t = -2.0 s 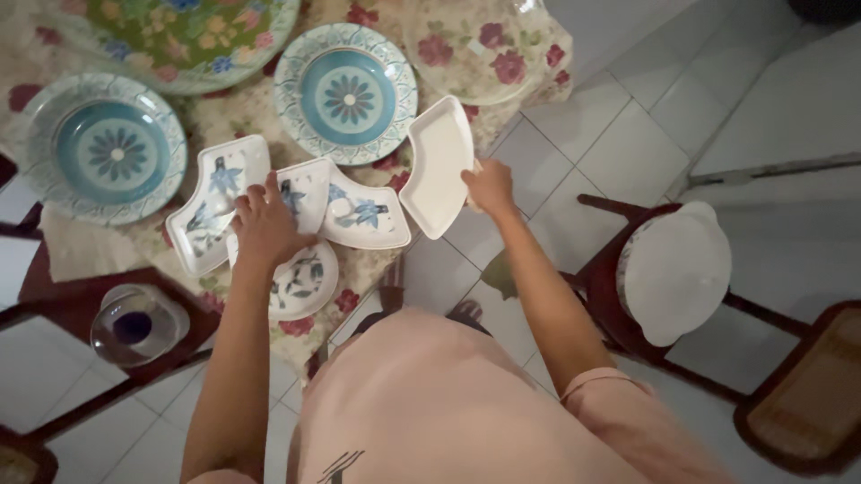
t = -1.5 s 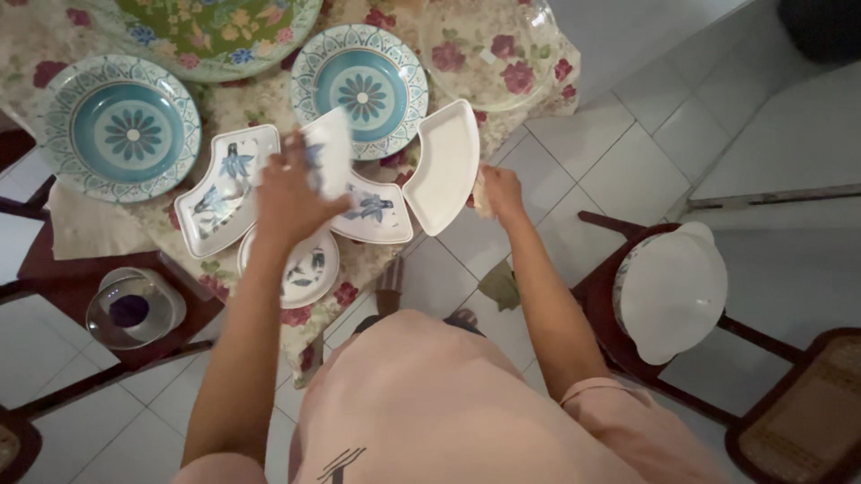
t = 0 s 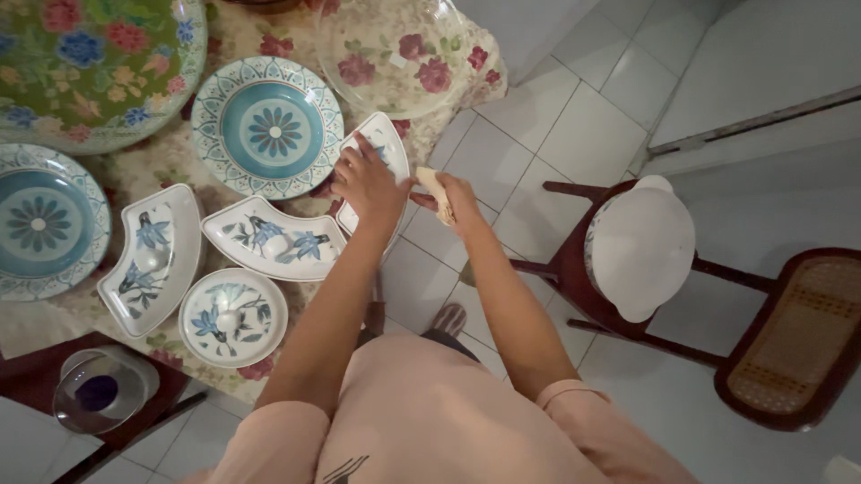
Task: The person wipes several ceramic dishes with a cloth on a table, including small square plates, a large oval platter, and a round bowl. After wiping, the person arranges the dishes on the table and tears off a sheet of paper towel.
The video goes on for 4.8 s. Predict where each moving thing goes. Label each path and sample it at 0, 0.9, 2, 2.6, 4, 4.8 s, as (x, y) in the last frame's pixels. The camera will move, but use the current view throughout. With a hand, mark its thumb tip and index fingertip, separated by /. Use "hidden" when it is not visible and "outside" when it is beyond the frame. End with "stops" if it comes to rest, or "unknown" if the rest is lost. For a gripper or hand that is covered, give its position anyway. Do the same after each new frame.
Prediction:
curved lid with blue flowers: (378, 169) (365, 183) stops
large round white tray with handles: (643, 249) (643, 249) (620, 231) (580, 307) (535, 439) (579, 440)
small beige wiping cloth: (436, 192) (630, 279) (652, 293) (654, 233) (604, 416) (491, 480)
left hand: (414, 184)/(353, 133) (561, 227)/(568, 219) (591, 218)/(591, 201) (536, 315)/(539, 278) outside/(428, 469) outside/(462, 444)
right hand: (439, 174)/(423, 176) (641, 266)/(632, 262) (662, 286)/(656, 287) (661, 253)/(654, 237) (615, 420)/(606, 405) outside/(501, 471)

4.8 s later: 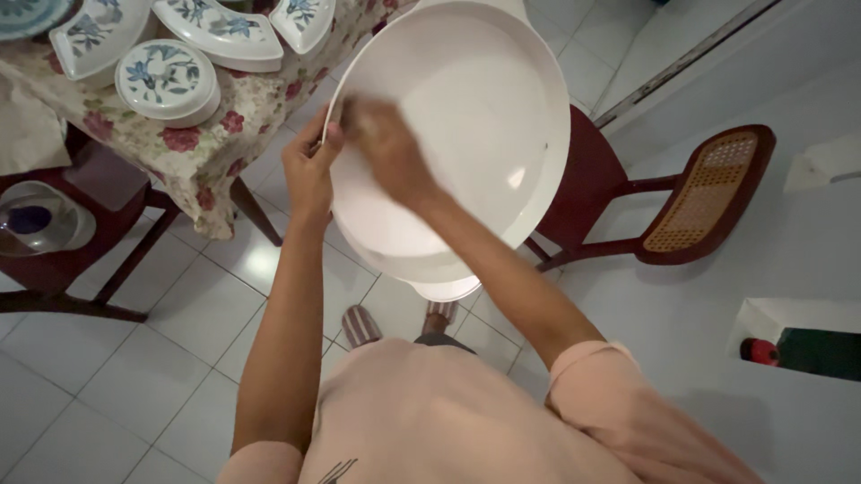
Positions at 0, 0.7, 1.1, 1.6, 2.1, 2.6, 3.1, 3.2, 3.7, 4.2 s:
large round white tray with handles: (448, 141) (440, 148) (422, 133) (411, 123) (403, 115) (405, 111) (404, 112) (410, 120) (434, 144) (420, 138)
small beige wiping cloth: (350, 114) (416, 89) (481, 47) (451, 106) (430, 203) (505, 145) (422, 148) (437, 88) (321, 137) (417, 260)
left hand: (339, 127)/(333, 107) (330, 125)/(324, 114) (302, 115)/(307, 100) (290, 101)/(298, 93) (281, 104)/(296, 100) (295, 88)/(285, 72) (289, 82)/(288, 65) (293, 86)/(294, 72) (311, 94)/(318, 112) (315, 64)/(320, 70)
right hand: (368, 127)/(360, 109) (421, 115)/(418, 96) (470, 85)/(464, 77) (464, 123)/(448, 118) (446, 184)/(436, 185) (493, 153)/(491, 147) (432, 156)/(426, 148) (452, 98)/(443, 84) (347, 143)/(324, 142) (417, 248)/(403, 257)

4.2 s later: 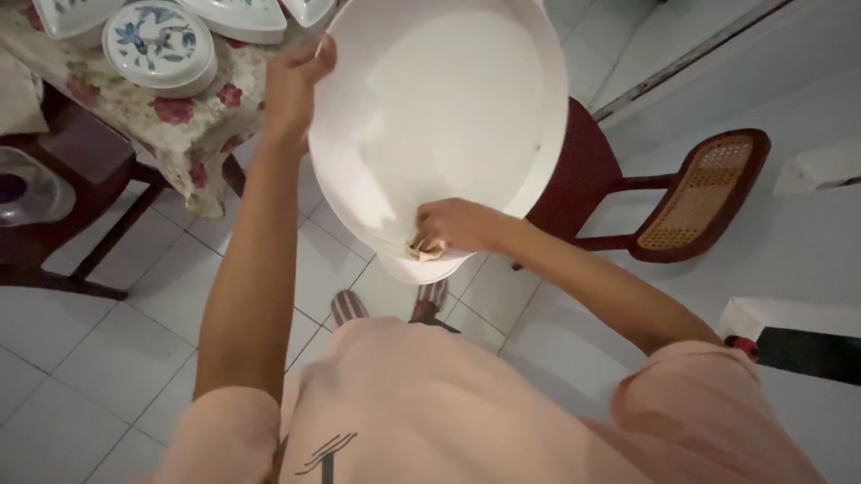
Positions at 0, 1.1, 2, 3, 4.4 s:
large round white tray with handles: (439, 124) (410, 93) (413, 70) (407, 64) (393, 61)
small beige wiping cloth: (424, 249) (437, 203) (440, 177) (378, 166) (400, 178)
left hand: (332, 38)/(334, 45) (278, 21)/(293, 21) (308, 17)/outside (309, 29)/(277, 5) (289, 44)/(282, 36)
right hand: (424, 236)/(410, 245) (447, 185)/(431, 185) (449, 176)/(441, 168) (379, 170)/(371, 142) (398, 181)/(400, 179)

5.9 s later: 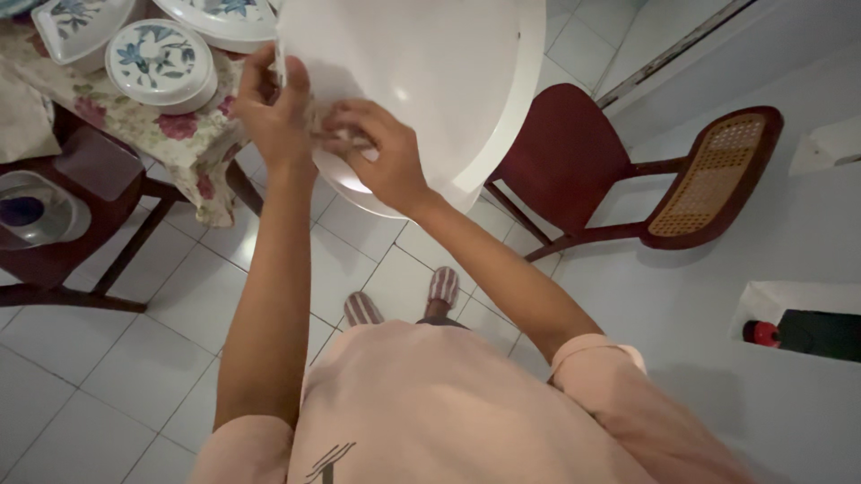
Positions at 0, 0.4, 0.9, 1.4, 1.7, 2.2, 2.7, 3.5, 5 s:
large round white tray with handles: (410, 78) (406, 79) (384, 78) (359, 45) (355, 46) (375, 60) (400, 61) (399, 54) (343, 45)
small beige wiping cloth: (327, 132) (338, 172) (445, 187) (427, 159) (443, 140) (400, 161) (436, 132) (393, 157) (393, 177)
left hand: (297, 59)/(287, 49) (279, 59)/(283, 59) (278, 59)/(271, 51) (239, 29)/(247, 29) (239, 38)/(246, 37) (286, 45)/(263, 32) (304, 58)/(282, 32) (316, 50)/(290, 20) (212, 27)/(229, 28)
right hand: (339, 141)/(332, 115) (348, 185)/(334, 172) (450, 180)/(440, 177) (429, 169)/(433, 167) (446, 152)/(443, 134) (415, 161)/(407, 156) (440, 150)/(433, 130) (392, 150)/(382, 146) (415, 181)/(404, 179)

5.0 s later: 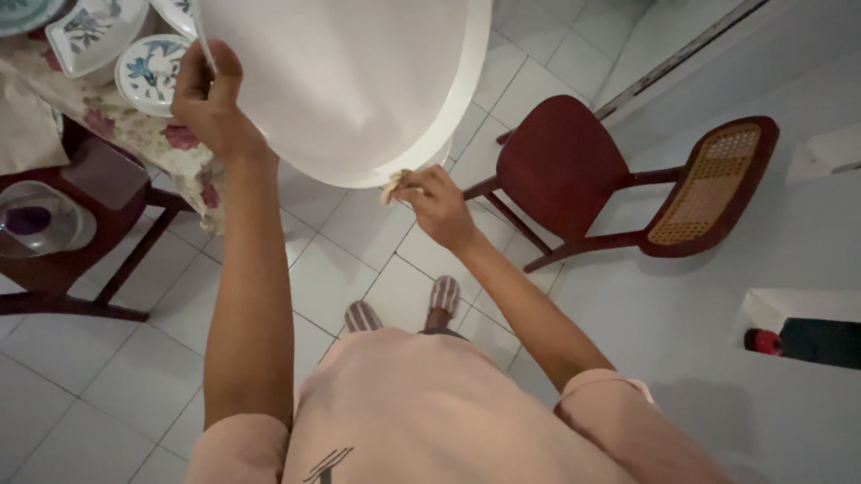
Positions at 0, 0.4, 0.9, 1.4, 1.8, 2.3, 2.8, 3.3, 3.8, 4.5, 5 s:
large round white tray with handles: (346, 60) (330, 59) (340, 72) (357, 125) (333, 112) (348, 143) (337, 161) (327, 130) (336, 50) outside outside
small beige wiping cloth: (394, 187) (416, 177) (490, 135) (485, 32) (430, 125) outside (445, 72) (469, 135) hidden hidden hidden
left hand: (222, 44)/(237, 45) (209, 45)/(223, 46) (186, 63)/(217, 71) (251, 60)/(228, 31) (217, 53)/(191, 21) (255, 78)/(239, 42) (256, 109)/(238, 77) (205, 95)/(208, 89) (230, 69)/(245, 73) outside outside
right hand: (416, 191)/(405, 189) (418, 183)/(409, 179) (484, 139)/(483, 135) (501, 52)/(504, 45) (437, 115)/(434, 114) (446, 10)/outside (449, 65)/(446, 63) (475, 128)/(470, 119) (466, 55)/(451, 75) outside outside

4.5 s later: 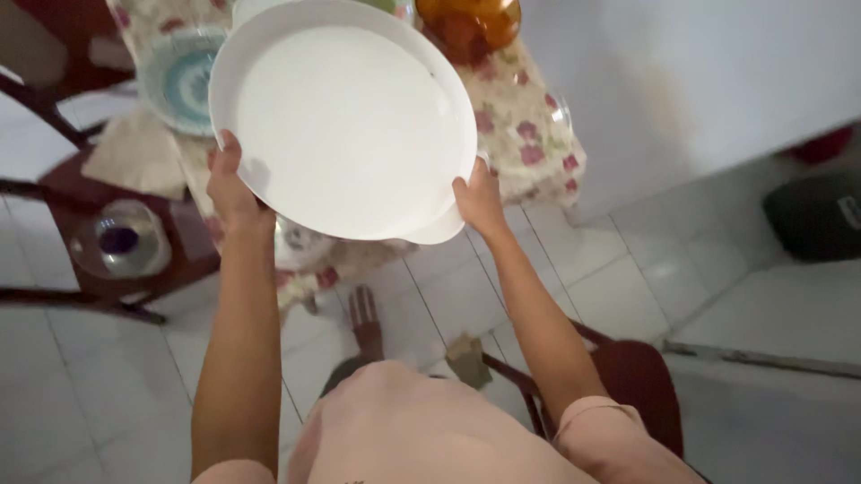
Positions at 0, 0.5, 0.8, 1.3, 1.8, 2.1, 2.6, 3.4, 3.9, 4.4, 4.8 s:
curved lidded dish with blue flowers: (268, 152) (268, 152) (268, 152) (268, 152) (268, 152) (268, 152) (273, 155) (302, 29) outside outside outside
large round white tray with handles: (343, 121) (313, 21) (315, 1) outside (323, 2) (326, 2) outside stops
left hand: (226, 131)/(242, 120) (261, 55)/(220, 51) (269, 42)/(243, 35) (278, 49)/(252, 40) (285, 60)/(265, 43) (279, 57)/(274, 68) (300, 177)/(265, 109) (347, 38)/outside outside outside outside
right hand: (459, 177)/(464, 155) (411, 89)/(410, 81) (404, 61)/(403, 47) (393, 41)/(403, 36) (393, 47)/(406, 39) (390, 53)/(417, 30) (326, 114)/(333, 73) (349, 38)/(352, 41) outside outside outside

